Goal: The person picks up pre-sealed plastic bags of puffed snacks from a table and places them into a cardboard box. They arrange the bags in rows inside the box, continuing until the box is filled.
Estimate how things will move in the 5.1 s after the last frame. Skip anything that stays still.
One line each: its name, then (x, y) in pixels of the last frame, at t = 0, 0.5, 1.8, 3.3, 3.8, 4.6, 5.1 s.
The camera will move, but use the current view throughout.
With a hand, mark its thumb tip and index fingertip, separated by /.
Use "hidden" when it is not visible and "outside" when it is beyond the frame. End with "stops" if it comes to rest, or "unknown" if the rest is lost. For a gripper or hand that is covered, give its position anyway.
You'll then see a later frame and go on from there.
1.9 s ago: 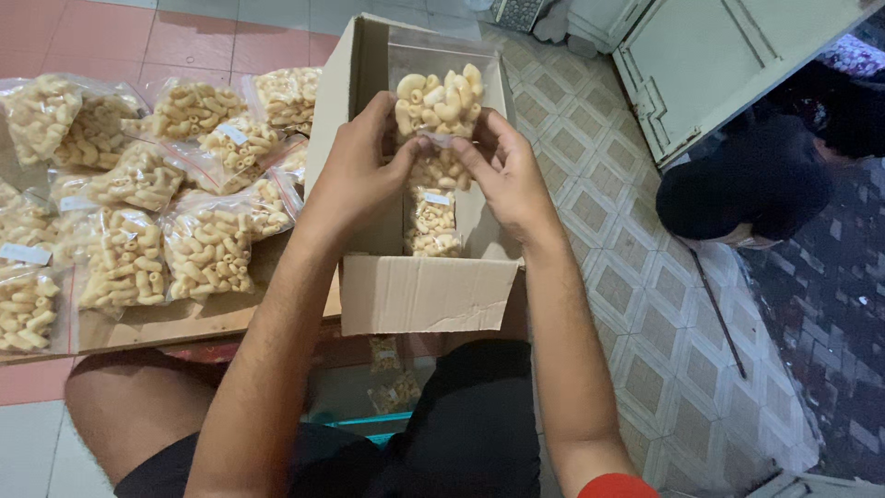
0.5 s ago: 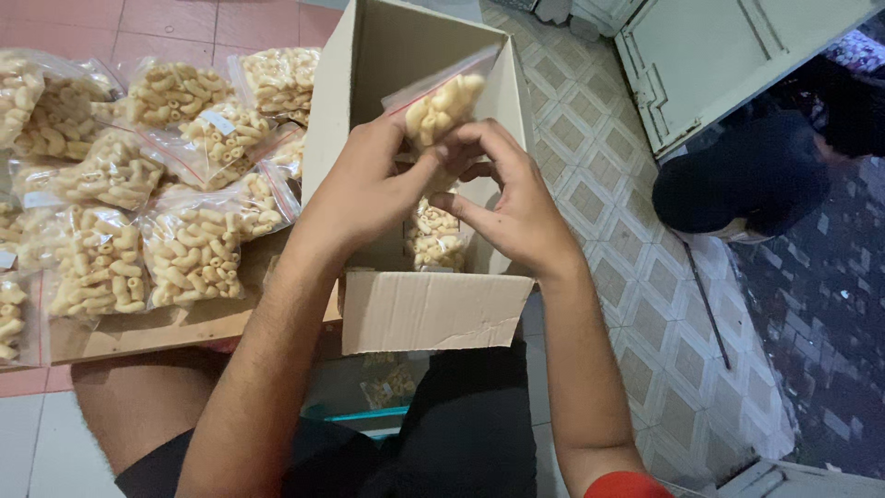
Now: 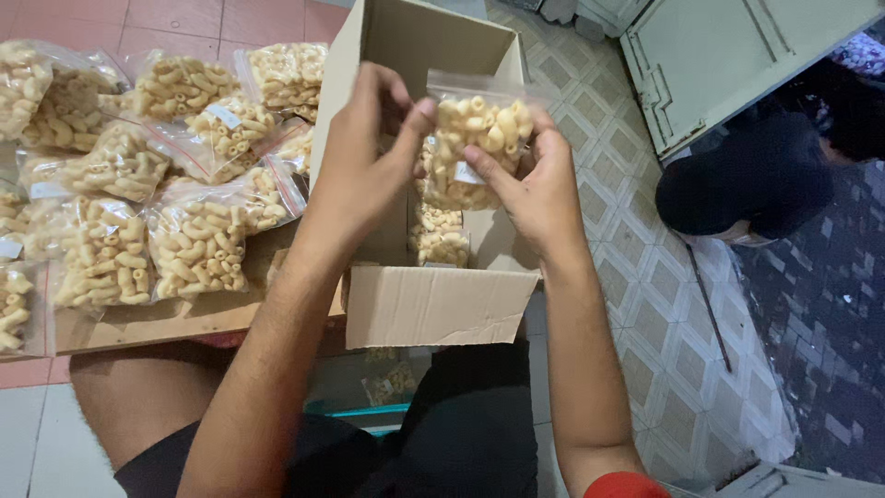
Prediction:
open cardboard box: (426, 173) (426, 173) (426, 173) (429, 161) (428, 162) (436, 156) (447, 153)
zip bag of puffed snacks: (478, 138) (445, 157) (454, 161) (436, 152) (429, 160) (423, 154) (423, 154)
left hand: (429, 104)/(406, 108) (437, 119)/(432, 127) (426, 123)/(431, 122) (438, 302)/(415, 279) (425, 298)/(422, 267) (420, 284)/(361, 272) (444, 278)/(387, 272)
right hand: (465, 152)/(500, 99) (453, 155)/(457, 125) (479, 127)/(481, 130) (427, 115)/(452, 55) (423, 170)/(433, 168) (408, 132)/(406, 120) (450, 44)/(464, 12)

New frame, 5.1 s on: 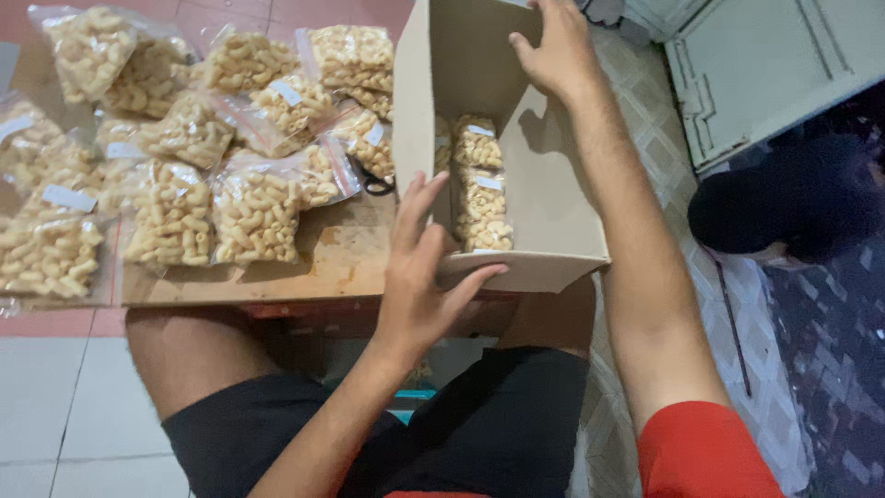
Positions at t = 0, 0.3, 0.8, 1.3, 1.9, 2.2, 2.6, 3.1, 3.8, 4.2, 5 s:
open cardboard box: (498, 145) (495, 146) (481, 162) (494, 165) stops
zip bag of puffed snacks: (257, 214) (257, 214) (257, 214) (252, 211) (296, 143) (489, 84) (500, 143) (509, 151) (513, 145) (513, 140) (510, 137)
left hand: (502, 265)/(448, 255) (499, 272)/(440, 257) (368, 270)/(354, 221) (259, 267)/(253, 233) (249, 210)/(261, 175) (406, 165)/(400, 86) (511, 85)/(508, 90) (515, 101)/(511, 101) (503, 97)/(500, 103) (487, 106)/(493, 106) (489, 93)/(489, 99)
right hand: (511, 38)/(529, 6) (510, 25)/outside (394, 80)/(389, 82) (296, 238)/(293, 229) (320, 130)/(317, 13) (506, 56)/outside (523, 115)/(525, 90) (524, 104)/(531, 104) (535, 96)/(540, 99) (546, 90)/(546, 97) (559, 81)/(558, 95)

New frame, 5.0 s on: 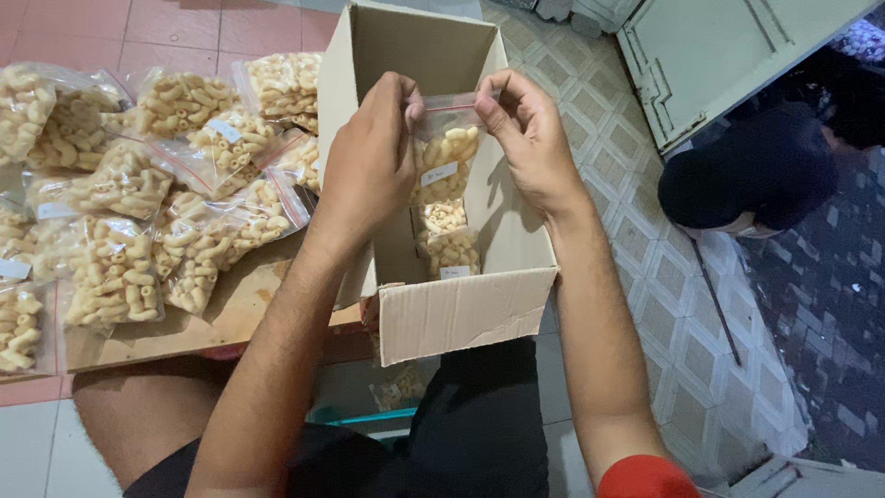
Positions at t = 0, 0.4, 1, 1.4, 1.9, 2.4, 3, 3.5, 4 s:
left hand: (410, 114)/(410, 119) (409, 105)/(407, 113) (408, 105)/(410, 109) (413, 102)/(407, 105) (411, 100)/(404, 103) (430, 108)/(426, 110) (440, 121)/(426, 107) (427, 122)/(427, 119) (428, 123)/(425, 122)
right hand: (477, 95)/(481, 108) (479, 93)/(480, 109) (479, 90)/(478, 97) (486, 85)/(487, 92) (483, 92)/(486, 81) (458, 115)/(461, 104) (456, 119)/(458, 111) (447, 127)/(452, 110) (450, 127)/(453, 116)

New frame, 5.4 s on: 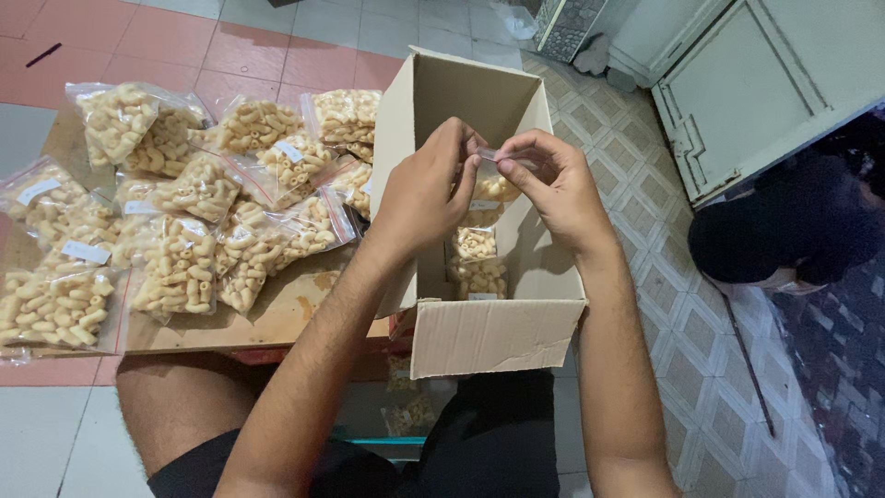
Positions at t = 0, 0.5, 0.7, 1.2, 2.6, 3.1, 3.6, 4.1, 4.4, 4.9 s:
zip bag of puffed snacks: (488, 191) (487, 190) (488, 191) (493, 192) (483, 200) (482, 197) (484, 195) (490, 175) (491, 183) (430, 240)
left hand: (474, 156)/(472, 155) (475, 156)/(473, 155) (475, 157)/(473, 156) (480, 164)/(478, 158) (480, 167)/(478, 164) (479, 166)/(476, 162) (479, 164)/(477, 159) (464, 143)/(465, 148) (458, 147)/(445, 123) (411, 206)/(426, 157)
right hand: (495, 160)/(497, 151) (495, 160)/(497, 153) (496, 161)/(496, 152) (492, 167)/(497, 156) (490, 164)/(488, 158) (490, 164)/(490, 155) (494, 160)/(493, 156) (516, 142)/(514, 141) (510, 151)/(501, 147) (479, 202)/(455, 208)

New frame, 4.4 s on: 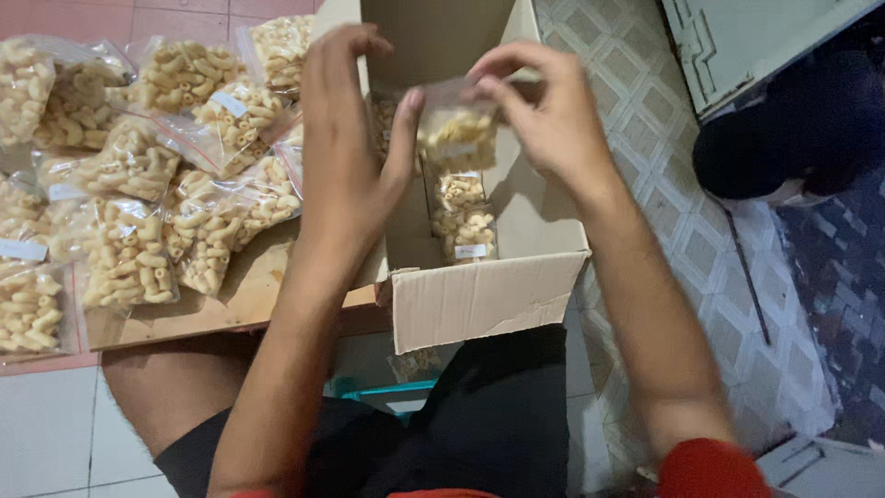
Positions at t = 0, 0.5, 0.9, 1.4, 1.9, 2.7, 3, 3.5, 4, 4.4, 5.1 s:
zip bag of puffed snacks: (458, 131) (392, 209) (405, 217) hidden hidden hidden hidden hidden (411, 214) stops
zip bag of puffed snacks: (130, 160) (130, 160) (130, 160) (130, 160) (130, 160) (130, 160) (130, 160) (128, 166) (91, 96) (502, 59) (479, 115)
left hand: (408, 87)/(387, 56) (364, 169)/(373, 104) (359, 169)/(379, 116) (363, 171)/(386, 126) (364, 182)/(356, 114) (151, 235)/(109, 204) (133, 207)/(73, 191) (69, 169)/(74, 168) outside (357, 39)/(402, 6) (460, 81)/(463, 82)
right hand: (483, 83)/(471, 78) (455, 148)/(428, 157) (417, 207)/(424, 208) (432, 187)/(433, 190) (412, 170)/(414, 165) (242, 169)/(233, 157) (242, 252)/(222, 222) (201, 204)/(203, 197) (256, 42)/outside (489, 85)/outside (511, 71)/(505, 75)

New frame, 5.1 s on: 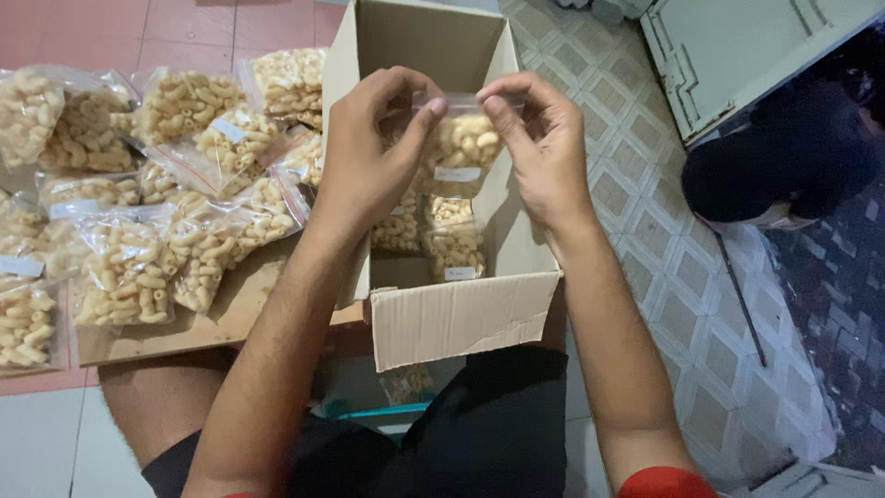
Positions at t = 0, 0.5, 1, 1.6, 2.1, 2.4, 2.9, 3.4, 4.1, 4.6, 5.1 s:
zip bag of puffed snacks: (459, 138) (456, 155) (457, 147) (448, 138) (445, 136) (447, 135) (450, 134) (450, 135) (450, 134) (450, 134) (449, 156)
left hand: (437, 107)/(440, 108) (443, 118)/(443, 116) (436, 109)/(439, 108) (413, 93)/(412, 104) (408, 93)/(410, 107) (411, 92)/(412, 106) (413, 95)/(412, 106) (411, 97)/(413, 108) (410, 96)/(411, 107) (407, 94)/(408, 106) (439, 123)/(439, 127)
right hand: (483, 98)/(479, 102) (456, 122)/(459, 119) (462, 113)/(470, 118) (482, 99)/(482, 104) (477, 101)/(479, 99) (481, 101)/(480, 107) (483, 100)/(483, 107) (484, 102)/(484, 107) (483, 102)/(483, 108) (485, 99)/(483, 99) (454, 126)/(456, 121)

